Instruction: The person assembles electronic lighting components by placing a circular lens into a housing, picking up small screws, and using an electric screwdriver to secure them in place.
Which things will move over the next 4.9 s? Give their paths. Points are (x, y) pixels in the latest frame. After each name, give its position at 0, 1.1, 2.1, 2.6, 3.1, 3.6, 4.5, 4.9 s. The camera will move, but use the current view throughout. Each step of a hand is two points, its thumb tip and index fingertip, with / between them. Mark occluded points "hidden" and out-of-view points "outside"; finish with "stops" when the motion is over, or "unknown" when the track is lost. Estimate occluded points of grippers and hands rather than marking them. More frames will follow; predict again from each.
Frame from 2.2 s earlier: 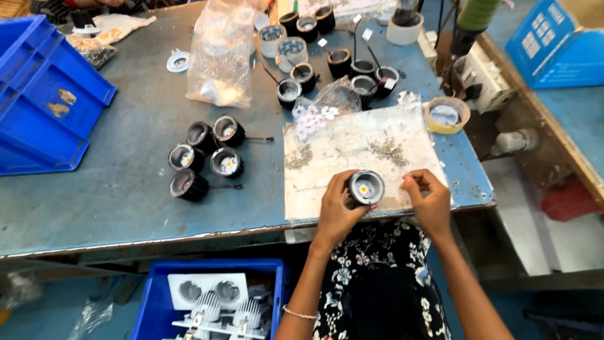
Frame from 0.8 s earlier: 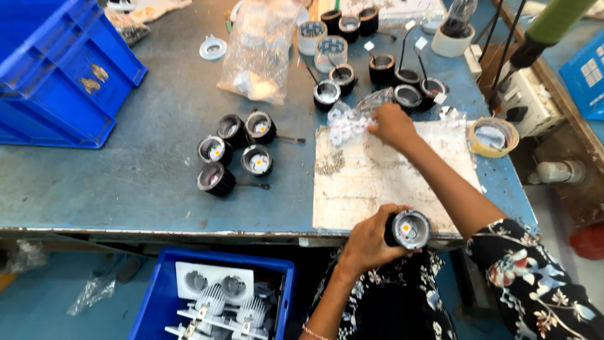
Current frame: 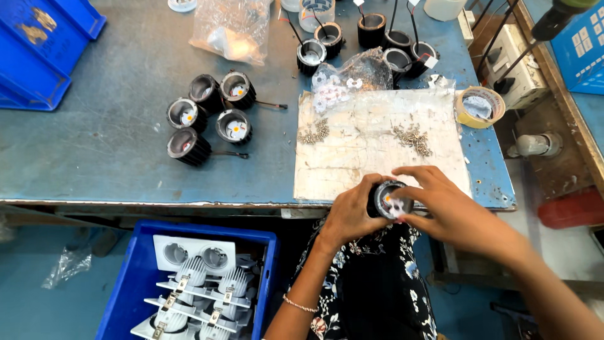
black round LED lamp housing: (391, 200) (388, 200) (392, 196) (395, 196) (395, 197) (377, 196) (370, 197) (411, 191)
small white plastic LED holder ring: (396, 205) (391, 202) (390, 196) (393, 197) (394, 198) (376, 198) (369, 198) (410, 193)
left hand: (401, 223)/(384, 180) (402, 222)/(382, 176) (398, 223)/(390, 195) (399, 221)/(391, 194) (396, 222)/(394, 194) (383, 224)/(382, 196) (378, 213)/(379, 193) (412, 213)/(408, 191)
right hand: (400, 223)/(391, 198) (399, 209)/(390, 192) (411, 176)/(413, 175) (413, 177)/(415, 176) (413, 178)/(416, 177) (411, 176)/(413, 176) (416, 178)/(421, 177) (424, 210)/(422, 175)

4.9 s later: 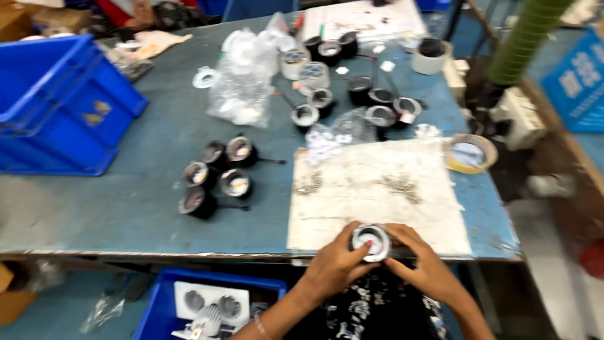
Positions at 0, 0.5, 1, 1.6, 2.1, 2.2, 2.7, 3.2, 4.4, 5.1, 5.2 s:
black round LED lamp housing: (371, 244) (368, 241) (346, 245) (354, 259) (353, 256) stops
small white plastic LED holder ring: (370, 246) (363, 243) (345, 248) (352, 260) (350, 257) stops
left hand: (375, 267)/(369, 244) (368, 267)/(361, 248) (357, 272)/(345, 248) (356, 279)/(350, 258) (355, 280)/(349, 252) (354, 278)/(347, 249) (350, 278)/(350, 252) stops
right hand: (386, 262)/(380, 226) (379, 265)/(378, 227) (420, 283)/(428, 264) (361, 281)/(353, 233) (365, 277)/(354, 233) (365, 281)/(355, 233) (359, 286)/(354, 234) stops

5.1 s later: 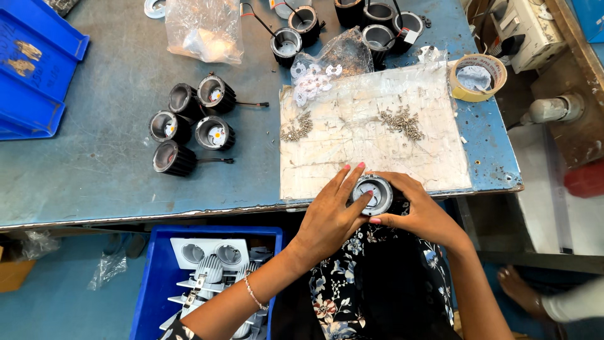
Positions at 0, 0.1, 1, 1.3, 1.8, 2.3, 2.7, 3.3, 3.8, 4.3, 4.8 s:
left hand: (368, 221)/(369, 195) (364, 221)/(368, 196) (362, 217)/(367, 200) (359, 218)/(364, 200) (360, 217)/(366, 196) (356, 216)/(360, 200) (353, 215)/(361, 200) (363, 220)/(366, 194) (362, 218)/(360, 201) (368, 221)/(357, 207) (370, 224)/(361, 210)
right hand: (374, 226)/(375, 176) (373, 227)/(372, 176) (373, 229)/(381, 195) (369, 227)/(379, 196) (371, 227)/(378, 195) (390, 219)/(389, 185) (378, 223)/(378, 178) (380, 220)/(380, 179) (380, 220)/(378, 179) (346, 144)/(339, 135) (311, 137)/(314, 132)

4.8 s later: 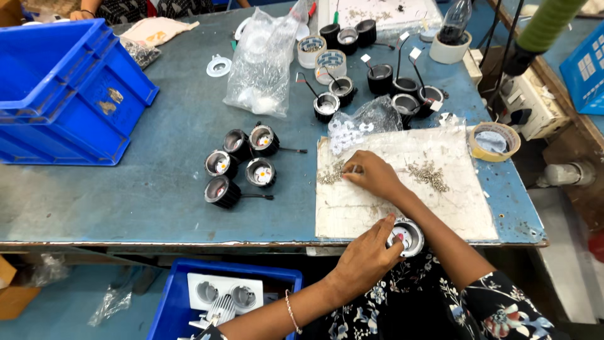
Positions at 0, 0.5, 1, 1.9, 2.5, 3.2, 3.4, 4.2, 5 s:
green electric screwdriver: (543, 26) (543, 26) (543, 26) (543, 26) (543, 26) (543, 26) (585, 38) (445, 149) (429, 144)
right hand: (345, 177)/(347, 174) (376, 169)/(381, 167) (497, 144)/(496, 139) (474, 111)/(482, 106) (490, 118)/(508, 115) (503, 131)/(514, 91) (567, 35)/(575, 9) (509, 165)/(482, 149) (483, 167)/(467, 156)

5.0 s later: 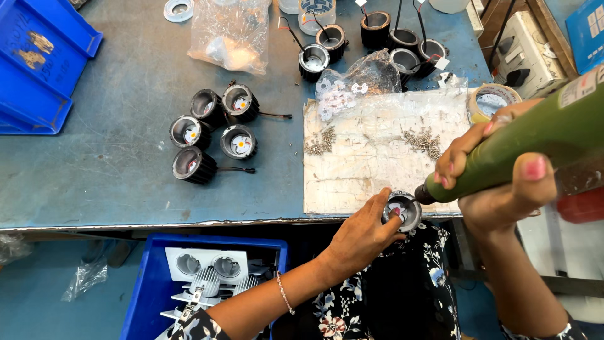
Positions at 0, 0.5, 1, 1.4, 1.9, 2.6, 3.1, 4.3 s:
black round LED lamp housing: (402, 212) (402, 214) (398, 179) (390, 175) (390, 175) (390, 175) (390, 175) (386, 171)
small white plastic LED holder ring: (397, 214) (397, 216) (395, 182) (389, 176) (389, 176) (389, 176) (389, 176) (385, 172)
green electric screwdriver: (524, 140) outside outside outside outside outside hidden hidden
left hand: (402, 236)/(393, 215) (398, 234)/(394, 216) (405, 203)/(391, 185) (367, 154)/(359, 141) (326, 131)/(325, 135) (376, 196)/(381, 204) (383, 206)/(388, 212) (383, 188)/(363, 140)
right hand: (529, 151)/(495, 132) (526, 156)/(494, 134) outside outside outside outside outside outside

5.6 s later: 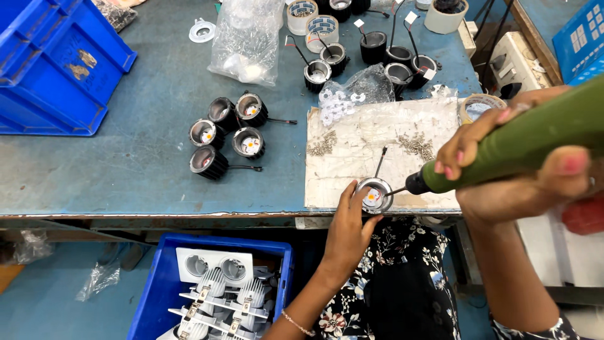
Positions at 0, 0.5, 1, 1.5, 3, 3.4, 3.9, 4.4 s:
green electric screwdriver: (524, 140) (503, 133) (499, 126) (493, 120) (462, 97) (449, 89) (453, 89) (444, 95)
left hand: (381, 217)/(366, 189) (372, 216)/(372, 194) (371, 214)/(368, 196) stops
right hand: (575, 167)/(497, 134) (548, 145)/(483, 119) (526, 141)/(476, 119) (506, 128)/(472, 111) (444, 120)/(432, 108) (420, 119)/(414, 104) (427, 117)/(418, 102) (417, 123)/(410, 105)

